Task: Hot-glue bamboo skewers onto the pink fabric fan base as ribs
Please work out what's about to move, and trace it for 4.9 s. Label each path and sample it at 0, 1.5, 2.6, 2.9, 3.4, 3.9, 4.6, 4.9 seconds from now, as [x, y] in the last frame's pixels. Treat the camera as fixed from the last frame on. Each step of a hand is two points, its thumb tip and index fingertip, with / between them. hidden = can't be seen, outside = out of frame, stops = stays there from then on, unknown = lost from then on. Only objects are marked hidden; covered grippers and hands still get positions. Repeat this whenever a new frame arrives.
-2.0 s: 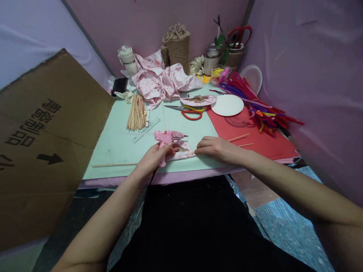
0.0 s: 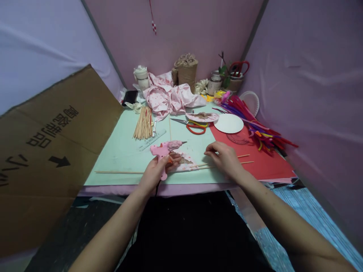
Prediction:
pink hot glue gun: [164, 152] [124, 171] [157, 162] [167, 159] [178, 154] [181, 156] stops
bamboo skewer: hidden [157, 136] [228, 143] [236, 152] [236, 171] [231, 172] stops
left hand: [172, 152]/[174, 162] [130, 171]/[141, 172] [163, 168]/[170, 174] [173, 167]/[172, 177] [183, 162]/[176, 173] [186, 163]/[177, 174] stops
right hand: [206, 150]/[208, 154] [153, 132]/[156, 129] [215, 149]/[214, 151] [215, 157]/[210, 154] [219, 171]/[212, 165] [215, 173]/[210, 172] stops

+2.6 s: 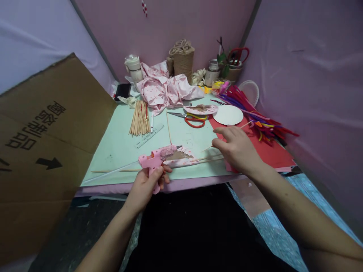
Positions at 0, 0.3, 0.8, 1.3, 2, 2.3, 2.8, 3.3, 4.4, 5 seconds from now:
pink hot glue gun: [156, 159] [166, 156] [178, 150] [181, 151] [181, 152] [181, 152] [182, 151] [169, 139] [175, 142] [175, 141]
bamboo skewer: [229, 135] [237, 144] [237, 163] [232, 165] [232, 165] [232, 165] [232, 165] [232, 165] [228, 165] [228, 165]
left hand: [164, 165]/[171, 170] [174, 163]/[173, 173] [184, 158]/[177, 169] [187, 158]/[178, 171] [188, 158]/[176, 170] [189, 158]/[177, 170] [190, 158]/[176, 170] [177, 145]/[167, 160] [182, 146]/[176, 152] [182, 146]/[175, 155]
right hand: [216, 142]/[215, 145] [216, 150]/[211, 148] [220, 165]/[212, 159] [216, 167]/[211, 166] [216, 167]/[211, 166] [216, 167]/[211, 166] [216, 167]/[211, 166] [216, 167]/[211, 167] [211, 167]/[206, 165] [212, 166]/[207, 166]

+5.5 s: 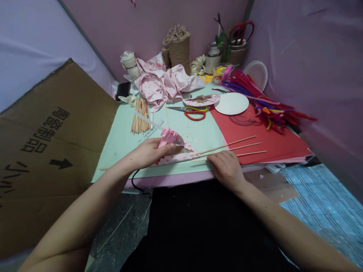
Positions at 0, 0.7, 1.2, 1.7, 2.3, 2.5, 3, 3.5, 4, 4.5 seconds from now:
pink hot glue gun: [170, 138] [169, 138] [172, 138] [172, 137] [171, 137] [172, 137] [172, 137] [171, 137] [158, 140] [150, 146]
bamboo skewer: [229, 158] [229, 158] [230, 158] [230, 157] [230, 157] [230, 157] [230, 157] [230, 158] [229, 158] [227, 129]
left hand: [177, 144]/[173, 153] [175, 145]/[165, 156] [180, 144]/[165, 155] [179, 145]/[165, 154] [177, 145]/[166, 154] [176, 145]/[164, 154] [177, 145]/[165, 154] [177, 146]/[163, 154] [167, 147]/[156, 158] [151, 142]/[160, 154]
right hand: [212, 160]/[206, 159] [212, 160]/[207, 160] [213, 160]/[207, 159] [213, 160]/[207, 160] [213, 159]/[208, 159] [213, 160]/[208, 159] [213, 160]/[208, 159] [213, 160]/[207, 159] [214, 160]/[208, 159] [207, 136]/[204, 139]

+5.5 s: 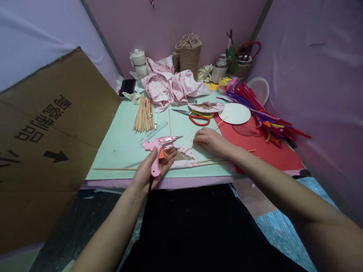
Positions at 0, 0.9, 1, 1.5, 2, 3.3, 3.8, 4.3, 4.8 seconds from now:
bamboo skewer: [209, 133] [204, 137] stops
left hand: [158, 148]/[170, 147] [158, 149]/[170, 148] [158, 150]/[170, 148] [159, 149]/[169, 148] [160, 149]/[169, 146] [163, 149]/[173, 149] stops
right hand: [195, 141]/[193, 145] [196, 143]/[191, 148] [197, 143]/[191, 148] [195, 143]/[191, 148] [196, 142]/[190, 148] [190, 148]/[188, 149] [192, 147]/[188, 153] [192, 147]/[187, 151] [190, 147]/[191, 149]

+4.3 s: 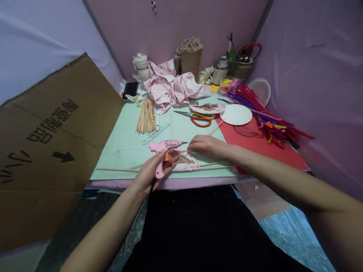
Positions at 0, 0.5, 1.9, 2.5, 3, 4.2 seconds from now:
right hand: [193, 148]/[189, 151] [191, 148]/[192, 149] [193, 149]/[192, 149] [193, 150]/[193, 149] [193, 142]/[192, 139] [198, 145]/[193, 145]

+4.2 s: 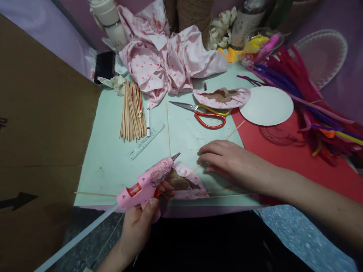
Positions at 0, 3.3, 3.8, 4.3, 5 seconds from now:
pink hot glue gun: [147, 185] hidden [157, 179] stops

